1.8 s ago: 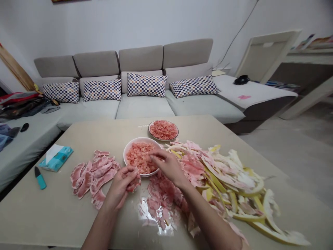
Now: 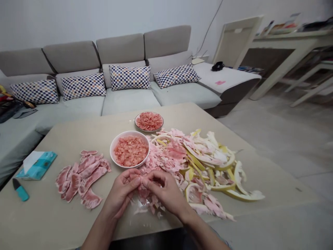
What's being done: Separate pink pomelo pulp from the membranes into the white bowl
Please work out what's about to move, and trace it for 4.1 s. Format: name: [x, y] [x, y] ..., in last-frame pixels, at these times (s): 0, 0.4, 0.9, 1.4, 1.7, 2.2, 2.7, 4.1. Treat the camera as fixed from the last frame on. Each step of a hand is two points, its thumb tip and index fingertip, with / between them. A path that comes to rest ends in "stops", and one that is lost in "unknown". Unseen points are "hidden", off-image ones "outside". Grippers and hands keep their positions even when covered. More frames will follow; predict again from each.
small pink pomelo piece: [139, 182] [140, 181] [140, 180] [140, 179] [139, 173] [140, 176] stops
left hand: [141, 178]/[140, 173] [139, 178]/[141, 172] [142, 178]/[138, 174] [138, 176]/[138, 172] [139, 175]/[137, 166] [139, 177]/[139, 173] [139, 175]/[140, 171] [140, 175]/[140, 174]
right hand: [141, 180]/[143, 187] [145, 179]/[146, 186] [143, 177]/[145, 185] [145, 175]/[145, 182] [150, 171]/[148, 159] [144, 176]/[144, 172] [145, 172]/[144, 172] [143, 175]/[143, 175]

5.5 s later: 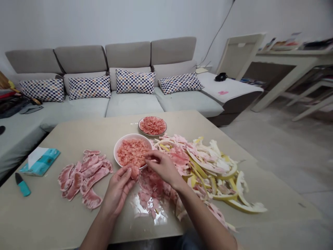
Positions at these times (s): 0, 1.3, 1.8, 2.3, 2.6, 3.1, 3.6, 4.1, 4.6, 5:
small pink pomelo piece: [134, 172] [143, 176] [141, 176] [140, 178] [140, 179] [141, 180] [141, 177] [138, 175] [137, 179] [136, 182]
left hand: [132, 169]/[133, 167] [140, 177]/[138, 175] [138, 175]/[136, 173] [141, 175]/[141, 175] [141, 178]/[141, 176] [142, 178]/[142, 178] [140, 178]/[141, 178] [138, 176]/[139, 174] [139, 179]/[138, 179] [135, 181]/[135, 183]
right hand: [147, 162]/[143, 158] [146, 171]/[142, 168] [145, 171]/[143, 168] [143, 175]/[140, 170] [143, 175]/[139, 171] [144, 175]/[140, 174] [142, 180]/[139, 177] [138, 179]/[138, 175] [140, 181]/[141, 177] [139, 177]/[140, 176]

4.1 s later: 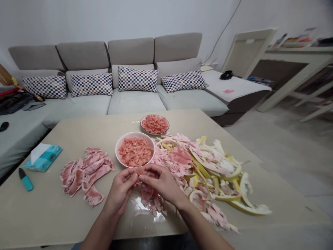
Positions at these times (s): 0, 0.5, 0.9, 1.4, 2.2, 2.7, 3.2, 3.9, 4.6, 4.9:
small pink pomelo piece: [139, 173] [139, 177] [138, 180] [128, 180] [132, 173] [134, 176] [137, 178] [139, 182] stops
left hand: [139, 174]/[141, 173] [141, 177]/[140, 178] [137, 180]/[136, 181] [127, 175]/[128, 174] [133, 176]/[132, 174] [134, 176]/[135, 176] [136, 177]/[137, 178] [139, 182]/[140, 184] [137, 183]/[140, 185] [137, 183]/[139, 182]
right hand: [140, 177]/[140, 173] [142, 180]/[143, 175] [141, 176]/[142, 175] [141, 159]/[138, 151] [139, 179]/[133, 177] [145, 160]/[143, 159] [147, 155]/[144, 153] [138, 179]/[137, 177] [141, 183]/[138, 180] [137, 184]/[135, 176]

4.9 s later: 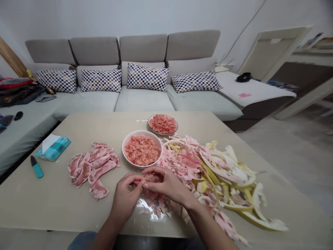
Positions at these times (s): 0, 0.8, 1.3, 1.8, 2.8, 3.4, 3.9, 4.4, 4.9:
small pink pomelo piece: [145, 183] [146, 188] [136, 181] [140, 184] hidden hidden hidden hidden hidden
heap of pink membrane scraps: [158, 199] [158, 199] [158, 199] [158, 199] [175, 208] [176, 202] [171, 188] stops
left hand: [145, 181]/[146, 181] [143, 184]/[143, 188] [137, 178]/[137, 183] [143, 179]/[144, 182] [144, 172]/[148, 166] [134, 142]/[139, 140] [115, 145]/[117, 143] [92, 178]/[96, 175] [94, 179]/[96, 169]
right hand: [145, 183]/[143, 175] [151, 182]/[148, 180] [150, 159]/[146, 156] [142, 140]/[136, 137] [182, 171]/[175, 165] [165, 182]/[157, 178] [155, 191]/[146, 186] [152, 192]/[141, 182] [148, 193]/[140, 186]

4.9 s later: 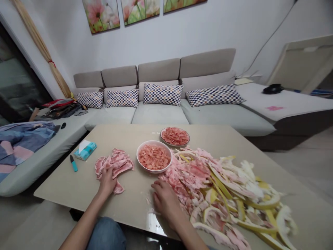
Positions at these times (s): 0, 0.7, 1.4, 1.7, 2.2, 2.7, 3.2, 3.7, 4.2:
long pink pomelo segment: [119, 170] [143, 186] [149, 195] [150, 197] [150, 202] [142, 200] [145, 208] [148, 210] [157, 197]
left hand: [114, 177]/[116, 168] [138, 173]/[137, 169] [146, 175]/[149, 177] [151, 179]/[154, 181] [147, 174]/[152, 183] [145, 173]/[150, 178] [154, 181]/[156, 191] [167, 205]/[163, 192] [162, 195]/[165, 183]
right hand: [158, 193]/[151, 186] [143, 196]/[142, 185] [155, 183]/[152, 182] [155, 185]/[154, 189] [163, 188]/[165, 192] [189, 183]/[187, 181] [163, 193]/[157, 187] [167, 191]/[164, 191] [175, 184]/[173, 188]

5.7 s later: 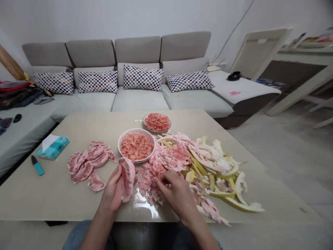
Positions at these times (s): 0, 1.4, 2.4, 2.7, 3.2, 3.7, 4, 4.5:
long pink pomelo segment: [127, 179] [123, 179] [124, 177] [118, 176] [120, 178] [121, 178] [120, 178] [113, 173]
left hand: [123, 166]/[127, 159] [117, 167]/[122, 158] [120, 170]/[115, 161] [113, 168]/[110, 161] [120, 173]/[110, 163] [124, 178]/[111, 164] [120, 174]/[108, 162] [102, 166]/[106, 154]
right hand: [158, 178]/[159, 184] [159, 177]/[154, 174] [141, 191]/[138, 194] [148, 182]/[146, 187] [133, 193]/[131, 202] [134, 190]/[133, 194] [137, 194]/[136, 196] [155, 183]/[152, 185]

